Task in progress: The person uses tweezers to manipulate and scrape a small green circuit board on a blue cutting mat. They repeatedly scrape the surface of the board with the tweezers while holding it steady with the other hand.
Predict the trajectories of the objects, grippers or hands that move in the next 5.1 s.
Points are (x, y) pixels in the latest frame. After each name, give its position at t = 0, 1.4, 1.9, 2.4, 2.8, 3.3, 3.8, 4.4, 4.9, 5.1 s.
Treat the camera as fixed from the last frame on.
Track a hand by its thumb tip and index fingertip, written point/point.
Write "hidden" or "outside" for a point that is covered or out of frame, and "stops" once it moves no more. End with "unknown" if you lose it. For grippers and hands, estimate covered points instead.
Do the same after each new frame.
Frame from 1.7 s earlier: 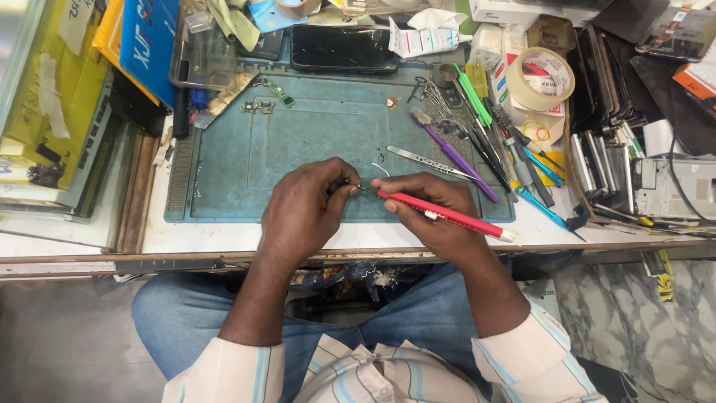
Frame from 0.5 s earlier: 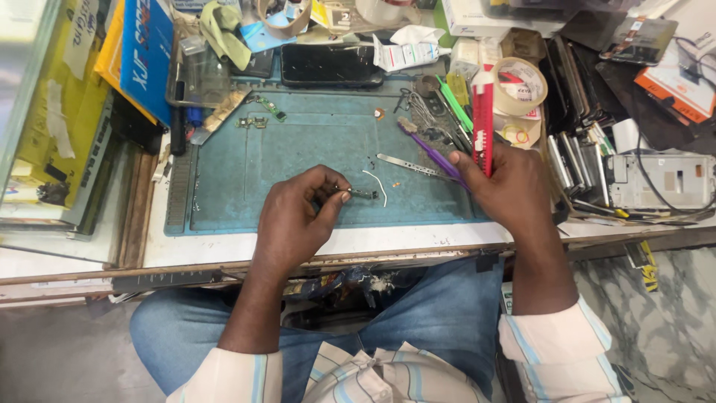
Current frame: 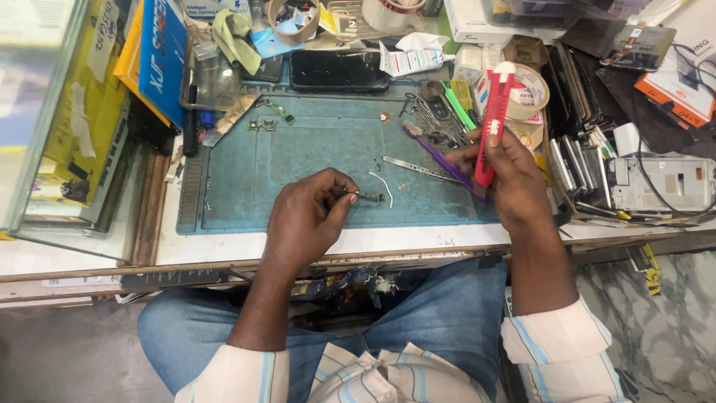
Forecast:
red utility knife: (493, 125) (466, 144) stops
right hand: (493, 133)/(471, 135) (414, 174)/(413, 157) (380, 203)/(382, 190) (373, 210)/(376, 182) (386, 192)/(381, 182) (385, 197)/(383, 180) (379, 204)/(384, 188) (387, 195)/(391, 183) (390, 194)/(394, 180) (390, 192)/(392, 187)

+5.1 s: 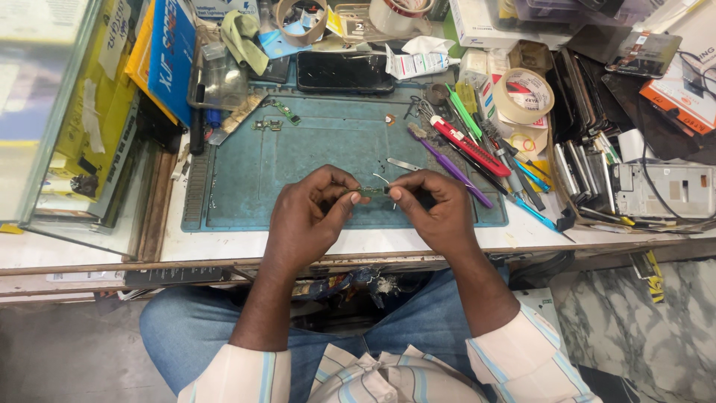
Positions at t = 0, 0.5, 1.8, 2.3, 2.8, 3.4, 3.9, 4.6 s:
left hand: (356, 197)/(353, 189) (361, 204)/(356, 190) (367, 204)/(364, 199) (367, 206)/(363, 199) (364, 202)/(360, 194) (369, 208)/(363, 196) stops
right hand: (392, 193)/(394, 188) (390, 201)/(396, 189) (380, 210)/(379, 196) (381, 209)/(381, 193) (376, 207)/(383, 196) (378, 204)/(382, 200) stops

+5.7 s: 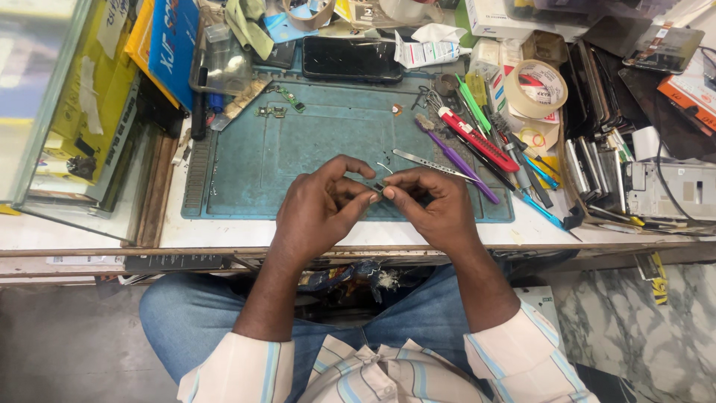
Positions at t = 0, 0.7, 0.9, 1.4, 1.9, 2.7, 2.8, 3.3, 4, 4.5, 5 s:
small green circuit board: (376, 188) (376, 194) (370, 195) (371, 187) (374, 190) (373, 193) (378, 190) (404, 202) (396, 190) (408, 198) (401, 192)
left hand: (374, 199)/(369, 173) (385, 208)/(378, 185) (377, 199)/(375, 186) (370, 196)/(368, 182) (363, 196)/(362, 186) (378, 202)/(365, 187) (380, 202)/(365, 188) (502, 222)/(488, 210) (497, 194)/(483, 193) (474, 173)/(460, 180) (391, 156)/(379, 177)
right hand: (388, 192)/(389, 182) (394, 192)/(396, 185) (396, 194)/(394, 182) (390, 195)/(395, 184) (393, 195)/(392, 183) (390, 196)/(392, 186) (389, 197)/(392, 186) (419, 210)/(426, 199) (412, 200)/(417, 189) (422, 208)/(428, 198) (414, 202)/(421, 193)

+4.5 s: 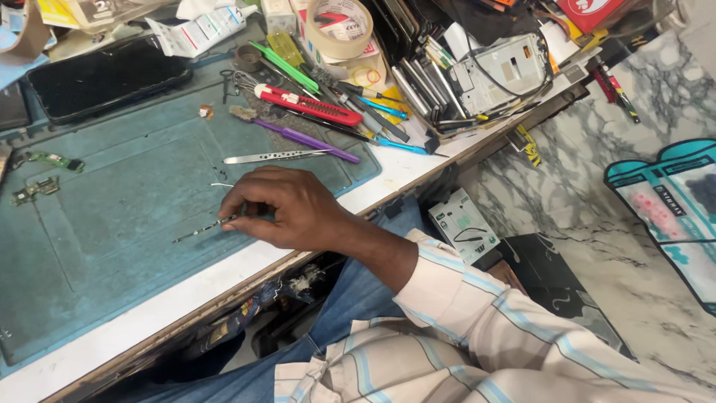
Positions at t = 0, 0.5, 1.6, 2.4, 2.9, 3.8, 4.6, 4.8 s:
small green circuit board: (206, 228) (197, 225) (181, 233) (187, 227) (176, 239) (165, 238) stops
silver metal tweezers: (277, 156) (277, 156) (277, 156) (277, 156) (277, 156) (265, 151) (294, 119) (294, 121)
left hand: (289, 150)/(278, 165) (157, 194)/(163, 221) outside/(13, 348) (152, 252)/(123, 227) (164, 253)/(151, 244) stops
right hand: (230, 229)/(231, 215) (220, 226)/(222, 212) (204, 233)/(203, 220) (207, 232)/(205, 217) (206, 232)/(200, 217) (243, 172)/(235, 159) (260, 132)/(263, 124) (268, 133)/(278, 125)

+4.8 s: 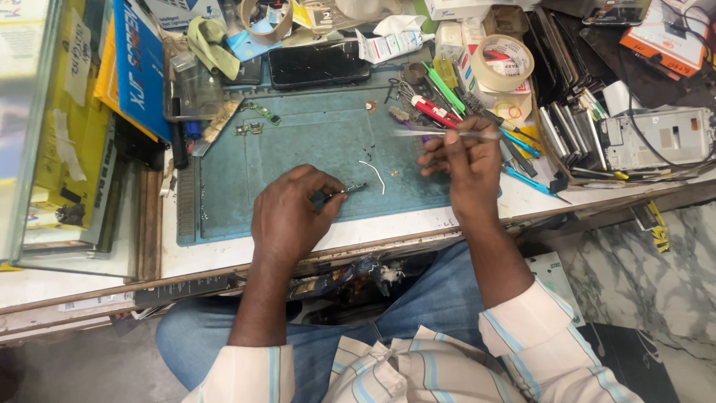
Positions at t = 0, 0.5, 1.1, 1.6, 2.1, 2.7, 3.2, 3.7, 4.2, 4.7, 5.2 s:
silver metal tweezers: (447, 134) (448, 135) (408, 188) (405, 191) (408, 191) (404, 192) (401, 191) (399, 187) (401, 186) (402, 186) (398, 191)
right hand: (450, 134)/(458, 130) (467, 142)/(451, 130) (385, 187)/(384, 182) (376, 191)/(376, 186) (377, 190)/(378, 184) (374, 192)/(377, 188) (373, 193)/(373, 186) (374, 194)/(370, 186) (377, 188)/(373, 183) (377, 188)/(373, 183) (371, 197)/(369, 184)

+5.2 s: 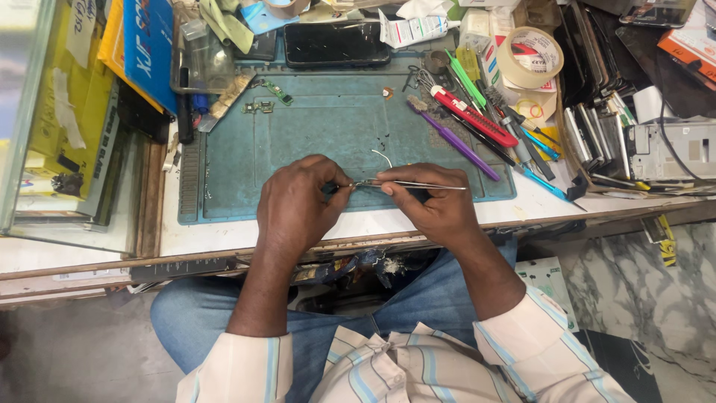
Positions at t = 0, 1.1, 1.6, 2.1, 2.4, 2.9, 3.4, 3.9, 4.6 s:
small green circuit board: (357, 185) (357, 188) (360, 182) (360, 182) (361, 183) (360, 183) (354, 168) (353, 165) (347, 163)
silver metal tweezers: (414, 185) (416, 183) (435, 172) (428, 178) (433, 174) (432, 178) (438, 174) (418, 189) (411, 187)
left hand: (348, 191)/(342, 187) (347, 191)/(342, 192) (349, 187)/(342, 190) (348, 186)/(342, 188) (352, 192)/(347, 186) (357, 190)/(350, 183) (339, 168)/(342, 160) (335, 157)/(333, 169) (339, 161)/(329, 162)
right hand: (384, 189)/(383, 175) (385, 190)/(378, 177) (411, 177)/(403, 167) (397, 182)/(391, 175) (403, 178)/(399, 169) (398, 184)/(397, 172) (406, 174)/(407, 163) (386, 184)/(385, 167) (384, 186)/(380, 170)

